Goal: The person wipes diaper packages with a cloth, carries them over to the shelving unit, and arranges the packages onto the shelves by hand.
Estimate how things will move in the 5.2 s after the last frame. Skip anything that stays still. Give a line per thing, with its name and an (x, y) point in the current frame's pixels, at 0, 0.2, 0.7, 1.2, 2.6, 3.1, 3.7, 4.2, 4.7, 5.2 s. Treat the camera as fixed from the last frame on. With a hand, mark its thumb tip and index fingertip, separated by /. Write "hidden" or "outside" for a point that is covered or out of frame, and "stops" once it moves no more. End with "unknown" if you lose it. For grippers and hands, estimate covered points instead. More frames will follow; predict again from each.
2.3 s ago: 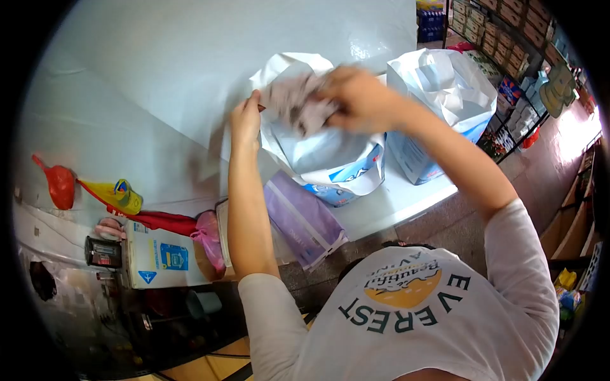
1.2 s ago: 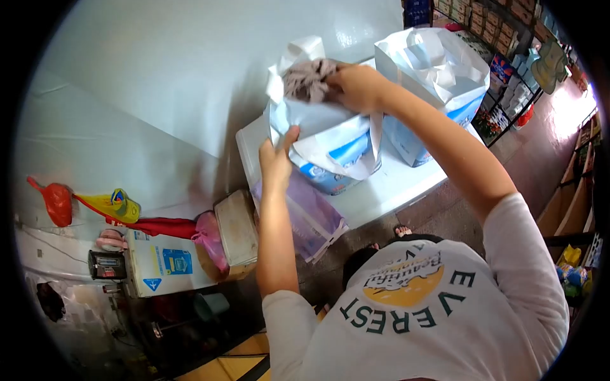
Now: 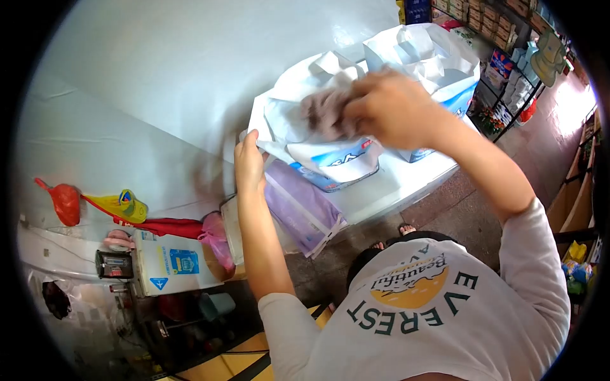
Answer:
grey-brown cloth: (329, 112) (433, 52) (370, 83) (378, 160) outside (437, 68) (444, 62) (448, 55) (467, 111) (429, 123)
blue and white diaper pack: (315, 133) (316, 122) (316, 140) (316, 119) (309, 123) stops
blue and white diaper pack: (429, 71) (429, 71) (429, 71) (429, 71) (435, 64) (424, 83) (424, 89) (424, 87) (422, 90) (418, 71)
left hand: (253, 131)/(260, 129) (271, 166)/(260, 147) (287, 122)/(283, 130) (276, 126)/(274, 127) (448, 116)/(455, 103) (433, 118)/(425, 85) (431, 114)/(421, 98) (429, 107)/(416, 94) (427, 107)/(413, 95) (421, 97)/(409, 93)
right hand: (367, 126)/(362, 122) (460, 80)/(434, 47) (388, 135)/(366, 104) (402, 177)/(404, 170) outside (453, 64)/(434, 51) (467, 58)/(448, 50) (466, 69)/(453, 55) (458, 130)/(459, 110) (444, 143)/(444, 133)

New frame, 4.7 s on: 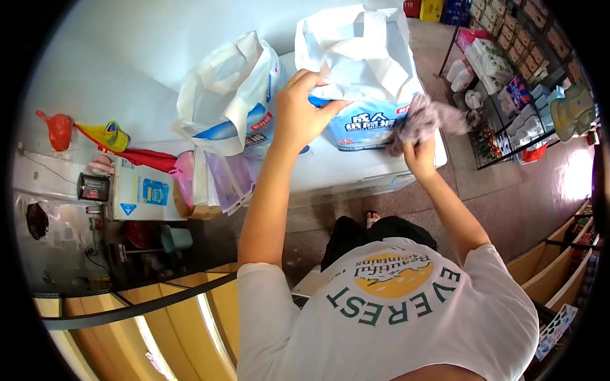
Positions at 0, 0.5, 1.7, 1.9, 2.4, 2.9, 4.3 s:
grey-brown cloth: (425, 120) (354, 120) (264, 175) (312, 185) (455, 158) hidden hidden
blue and white diaper pack: (232, 97) (232, 97) (263, 87) (269, 89) (273, 85) (273, 85) hidden
blue and white diaper pack: (358, 81) (363, 59) (364, 83) (364, 83) (364, 83) (364, 83) hidden
left hand: (342, 102)/(324, 86) (331, 89)/(327, 82) (218, 117)/(213, 118) (217, 118)/(213, 119) (197, 185)/(185, 176) (392, 316)/(390, 316) (404, 371)/(405, 368)
right hand: (405, 138)/(415, 116) (369, 147)/(367, 136) (279, 175)/(272, 168) (331, 194)/(322, 179) (462, 148)/(469, 136) (400, 30)/(399, 15) (361, 322)/(361, 319)

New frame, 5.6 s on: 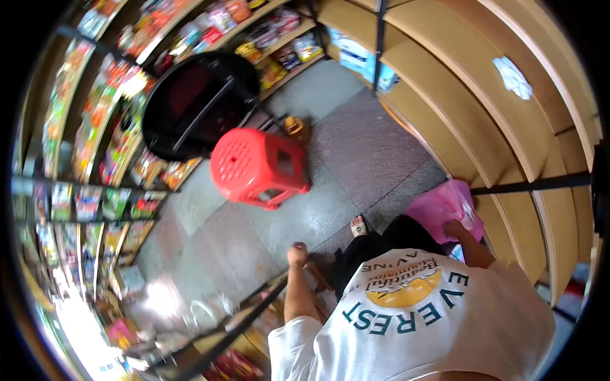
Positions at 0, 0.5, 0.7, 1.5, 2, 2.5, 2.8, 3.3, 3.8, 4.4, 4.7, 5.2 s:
white adult diaper pack with navy band: (355, 55) (355, 55) (355, 55) (352, 53) (335, 57) (321, 78) (328, 79) (332, 78) (327, 93) (329, 87) (327, 79) (335, 92)
left hand: (305, 244)/(302, 245) (323, 170)/(323, 173) (326, 137)/(326, 138) (317, 121)/(317, 122) (322, 108)/(323, 109) (309, 84)/(309, 86) (323, 72)/(329, 81) (331, 76)/(336, 83) (330, 88)/(333, 96) (335, 79)/(336, 87) (335, 76)/(336, 78) (339, 87)/(337, 96)
right hand: (442, 232)/(444, 230) (415, 156)/(418, 159) (396, 105)/(400, 108) (356, 52)/(365, 46) (336, 56)/(339, 55) (326, 72)/(329, 70) (334, 79)/(332, 78) (337, 76)/(336, 74) (349, 78)/(350, 78) (358, 80)/(362, 83) (360, 76)/(361, 82) (363, 47)/(369, 44)

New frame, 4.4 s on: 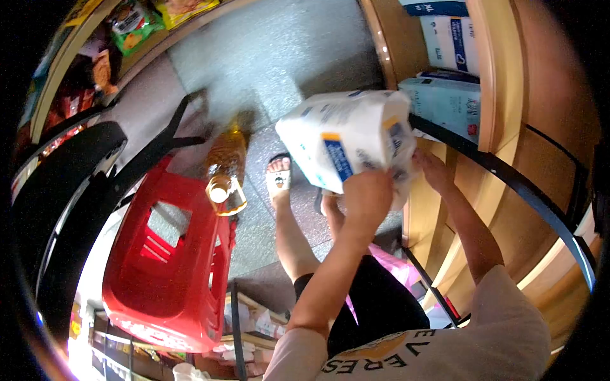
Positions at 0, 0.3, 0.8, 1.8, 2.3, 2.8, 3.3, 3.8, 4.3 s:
white adult diaper pack with navy band: (348, 141) (359, 117) (351, 141) (335, 139) (344, 176) outside outside outside outside
white adult diaper pack with navy band: (450, 45) (450, 45) (450, 45) (416, 35) (400, 74) (460, 276) (409, 372) outside outside
left hand: (390, 174)/(375, 188) (397, 168)/(394, 171) (377, 174)/(361, 192) (354, 174)/(344, 188) (360, 213)/(351, 229) outside (381, 367)/(371, 362) outside outside
right hand: (416, 154)/(412, 153) (424, 145)/(413, 147) (454, 52)/(464, 55) (410, 50)/(416, 52) (438, 88)/(445, 89) (453, 299)/(453, 297) outside outside outside

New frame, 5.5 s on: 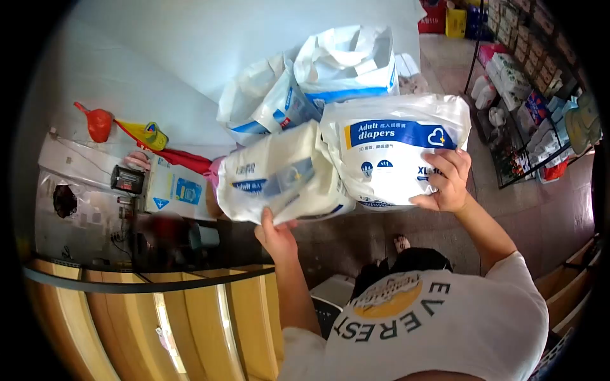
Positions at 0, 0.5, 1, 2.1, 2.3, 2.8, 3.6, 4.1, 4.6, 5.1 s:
grey-brown cloth: (410, 81) hidden hidden (418, 58) (441, 73) (404, 65) (460, 76) (359, 73) (356, 103) (388, 93)
blue and white diaper pack: (265, 98) (265, 98) (265, 98) (265, 98) (265, 98) (265, 98) (306, 59) (263, 61) stops
blue and white diaper pack: (347, 65) (347, 65) (347, 65) (347, 65) (347, 65) (340, 53) (362, 39) stops
white adult diaper pack with navy band: (284, 176) (294, 133) (277, 124) (271, 121) stops
white adult diaper pack with navy band: (395, 150) (395, 112) (376, 112) (378, 122) (378, 122) (378, 122) (378, 122) (378, 122) (377, 139) (408, 126)
left hand: (263, 209)/(277, 204) (272, 141)/(284, 142) (253, 133)/(265, 137) (350, 157)/(329, 153) (366, 37)/(353, 22) (335, 7)/(321, 14) (343, 8)/(325, 6) (287, 91)/(280, 89) (343, 105)/(335, 97) (393, 172)/(360, 142)
right hand: (413, 193)/(432, 179) (404, 133)/(421, 117) (374, 133)/(389, 116) (417, 58)/(417, 54) (445, 74)/(443, 69) (412, 78)/(411, 61) (461, 58)/(456, 63) (363, 55)/(351, 38) (369, 119)/(351, 93) (418, 93)/(392, 72)

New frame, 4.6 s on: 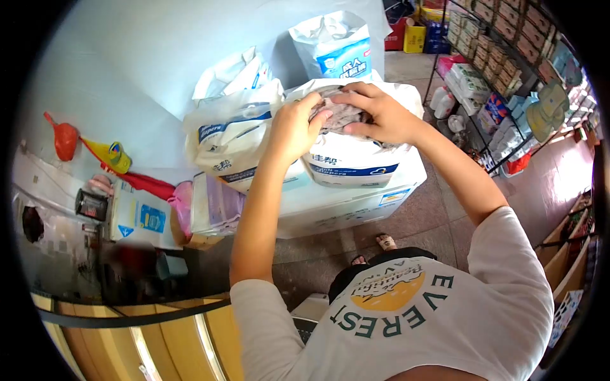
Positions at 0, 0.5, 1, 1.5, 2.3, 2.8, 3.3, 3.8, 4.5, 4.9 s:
grey-brown cloth: (338, 110) (367, 101) (389, 84) (339, 132) (347, 137) (426, 133) (445, 116) (386, 130) (369, 141) (445, 91)
white adult diaper pack with navy band: (353, 148) (381, 135) (378, 139) (388, 117) (383, 113) (374, 132) (364, 128) (367, 121) (366, 118) (366, 127)
left hand: (325, 113)/(317, 106) (373, 177)/(337, 152) (340, 137)/(322, 156) (325, 150)/(332, 164) (333, 155)/(338, 170) (347, 164)/(352, 180) (326, 156)/(331, 179) (346, 171)/(337, 167) (343, 175)/(341, 178) (351, 176)/(348, 172)
right hand: (351, 125)/(335, 100) (395, 100)/(371, 81) (412, 85)/(397, 59) (356, 159)/(334, 140) (365, 170)/(358, 151) (433, 154)/(421, 134) (451, 140)/(444, 125) (407, 159)/(391, 147) (378, 173)/(360, 155) (450, 119)/(440, 94)

